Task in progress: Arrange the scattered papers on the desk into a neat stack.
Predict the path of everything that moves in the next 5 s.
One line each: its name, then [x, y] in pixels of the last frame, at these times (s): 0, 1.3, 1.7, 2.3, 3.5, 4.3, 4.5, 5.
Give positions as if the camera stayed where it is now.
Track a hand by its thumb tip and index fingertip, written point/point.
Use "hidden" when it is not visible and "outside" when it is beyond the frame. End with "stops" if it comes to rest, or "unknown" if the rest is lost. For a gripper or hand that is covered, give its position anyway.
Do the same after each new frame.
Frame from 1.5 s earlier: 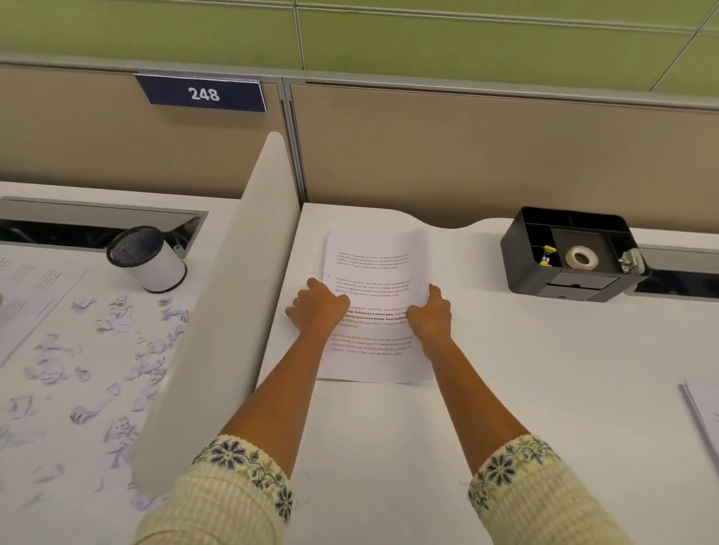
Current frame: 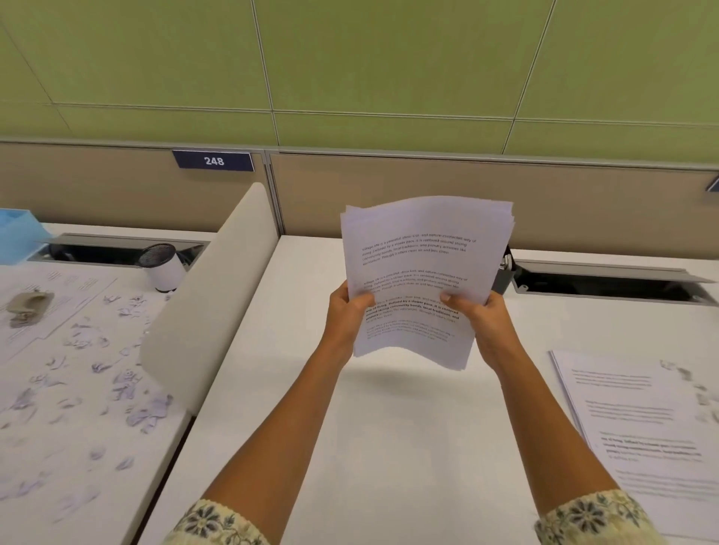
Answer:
stack of printed papers: [418, 279] [484, 387] [575, 425] [673, 454] [647, 448] [602, 449] [578, 424] [534, 297]
left hand: [375, 301]/[382, 284] [418, 371]/[425, 362] [504, 401]/[506, 392] [605, 436]/[603, 427] [591, 421]/[581, 419] [552, 419]/[524, 401] [524, 393]/[510, 380] [474, 296]/[472, 287]
right hand: [440, 300]/[446, 284] [540, 384]/[533, 371] [636, 422]/[628, 409] outside/[716, 428] [681, 430]/[705, 421] [644, 429]/[644, 411] [622, 416]/[613, 407] [579, 314]/[577, 300]

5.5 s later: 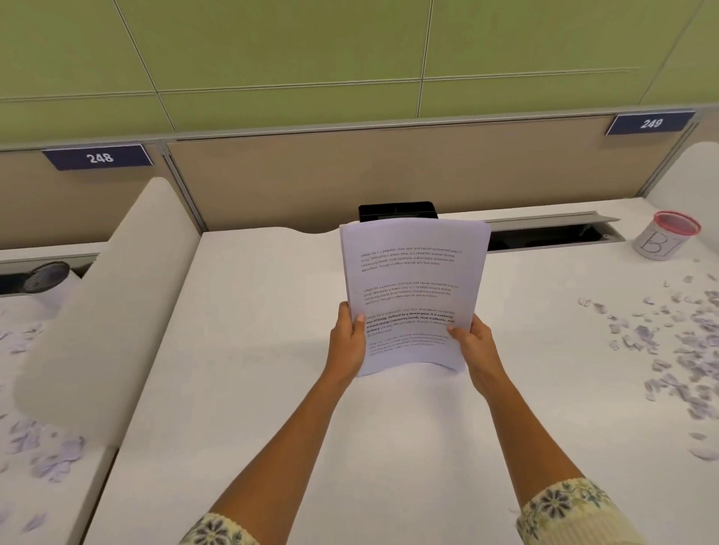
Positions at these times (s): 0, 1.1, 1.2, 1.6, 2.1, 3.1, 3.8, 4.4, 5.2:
stack of printed papers: [412, 294] [410, 276] [421, 275] [430, 288] [427, 329] [437, 270] [443, 292] [438, 304] [403, 289]
left hand: [359, 315]/[364, 308] [367, 316]/[358, 308] [336, 310]/[306, 310] [347, 296]/[346, 288] [351, 341]/[351, 324] [396, 342]/[392, 325] [384, 289]/[387, 283] [376, 321]/[384, 310] [389, 340]/[383, 327]
right hand: [451, 332]/[443, 307] [459, 294]/[454, 285] [472, 294]/[466, 285] [491, 301]/[481, 289] [494, 334]/[484, 318] [458, 295]/[455, 281] [475, 306]/[466, 296] [470, 338]/[462, 319] [447, 316]/[446, 302]

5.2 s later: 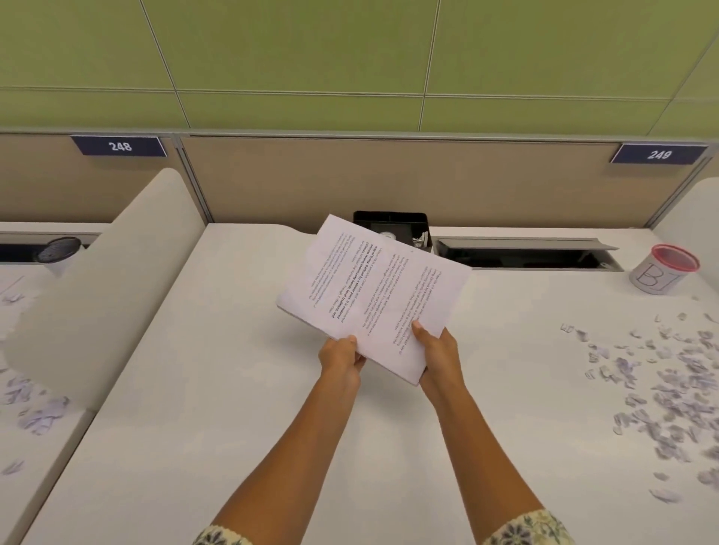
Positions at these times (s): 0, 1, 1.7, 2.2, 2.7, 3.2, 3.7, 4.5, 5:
stack of printed papers: [374, 294] [403, 298] [404, 323] [391, 296] [408, 292] [399, 317] [365, 334] [294, 310] [293, 278]
left hand: [356, 342]/[353, 329] [320, 295]/[327, 292] [326, 329]/[333, 323] [336, 346]/[338, 336] [369, 359]/[371, 351] [317, 308]/[311, 312] [309, 327]/[315, 329] [251, 304]/[253, 303] [254, 267]/[255, 268]
right hand: [411, 324]/[413, 311] [460, 321]/[455, 311] [461, 340]/[457, 328] [450, 315]/[466, 317] [434, 321]/[438, 303] [439, 331]/[434, 312] [403, 340]/[396, 322] [334, 298]/[326, 296] [332, 270]/[324, 267]

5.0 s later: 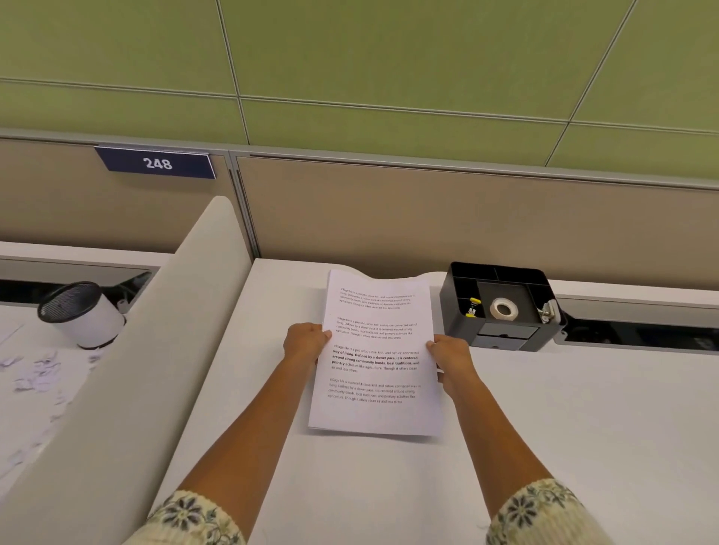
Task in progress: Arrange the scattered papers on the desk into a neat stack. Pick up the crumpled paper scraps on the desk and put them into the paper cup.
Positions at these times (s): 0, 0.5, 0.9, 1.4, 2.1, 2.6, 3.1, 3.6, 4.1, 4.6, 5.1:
stack of printed papers: [377, 352] [376, 336] [376, 340] stops
left hand: [329, 335]/[330, 337] [332, 320]/[332, 320] [329, 329]/[334, 331] [325, 325]/[330, 330] [380, 401]/[365, 369] [503, 502]/[473, 454] outside/[627, 525] outside/[703, 526] outside outside outside
right hand: [432, 346]/[421, 342] [427, 328]/[415, 326] [425, 330]/[418, 338] [420, 336]/[424, 331] [458, 425]/[462, 392] [559, 510]/[559, 469] outside outside outside outside outside

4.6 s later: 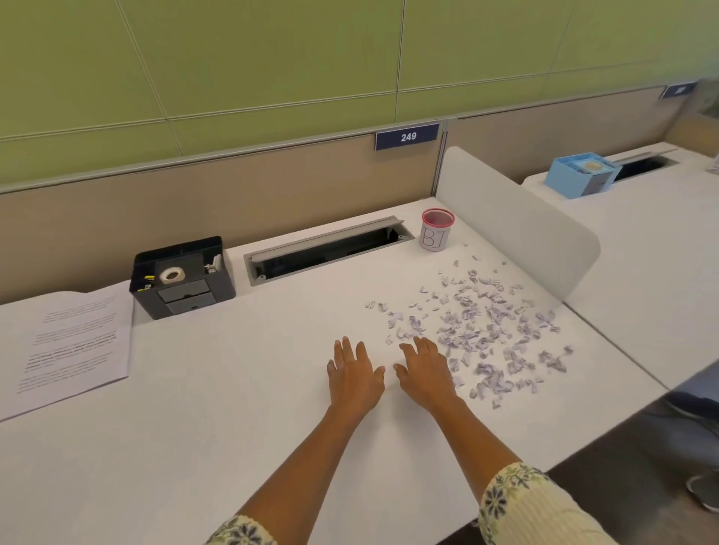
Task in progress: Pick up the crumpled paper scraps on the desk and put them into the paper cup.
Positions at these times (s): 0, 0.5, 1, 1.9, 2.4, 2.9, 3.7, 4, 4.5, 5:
crumpled paper scrap: [370, 305] [370, 305] [370, 305] [370, 305] hidden hidden hidden [432, 262] [440, 219] hidden
left hand: [379, 364]/[356, 341] [410, 362]/[385, 343] [391, 337]/[367, 321] [384, 327]/[363, 316] [370, 323]/[353, 311] [384, 301]/[369, 287] [383, 291]/[366, 279] stops
right hand: [397, 362]/[404, 342] [428, 356]/[429, 338] [416, 335]/[419, 316] [390, 317]/[383, 299] [377, 320]/[364, 305] [418, 315]/[401, 307] [435, 294]/[424, 295] [433, 250]/[430, 246] [448, 206]/[441, 204] [448, 204]/[439, 203]

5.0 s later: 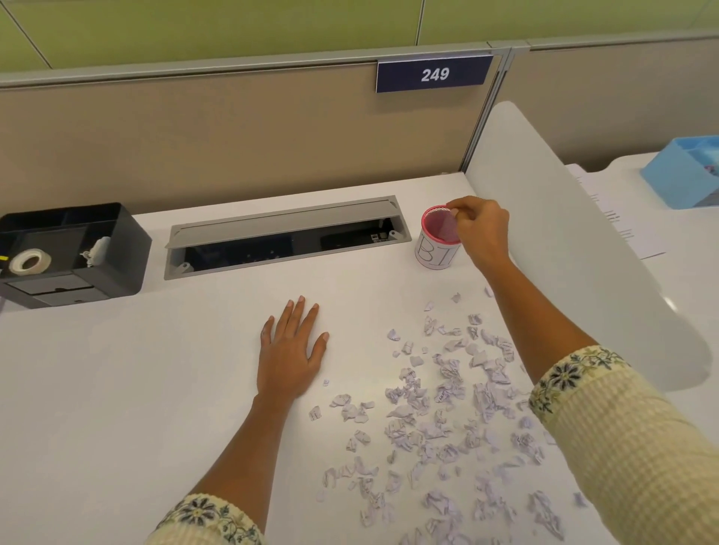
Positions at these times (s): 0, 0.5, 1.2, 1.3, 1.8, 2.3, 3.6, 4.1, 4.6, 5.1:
crumpled paper scrap: [393, 335] [393, 335] [393, 335] [393, 335] [396, 329] [399, 324] [445, 223] hidden hidden hidden
right hand: [463, 211]/[451, 205] [512, 279]/[501, 262] [458, 294]/[470, 280] [438, 298]/[458, 284] [386, 333]/[397, 309] [423, 342]/[403, 327] [448, 219]/[451, 213] [467, 203]/[458, 197] [445, 303]/[440, 296] [400, 352]/[415, 331]

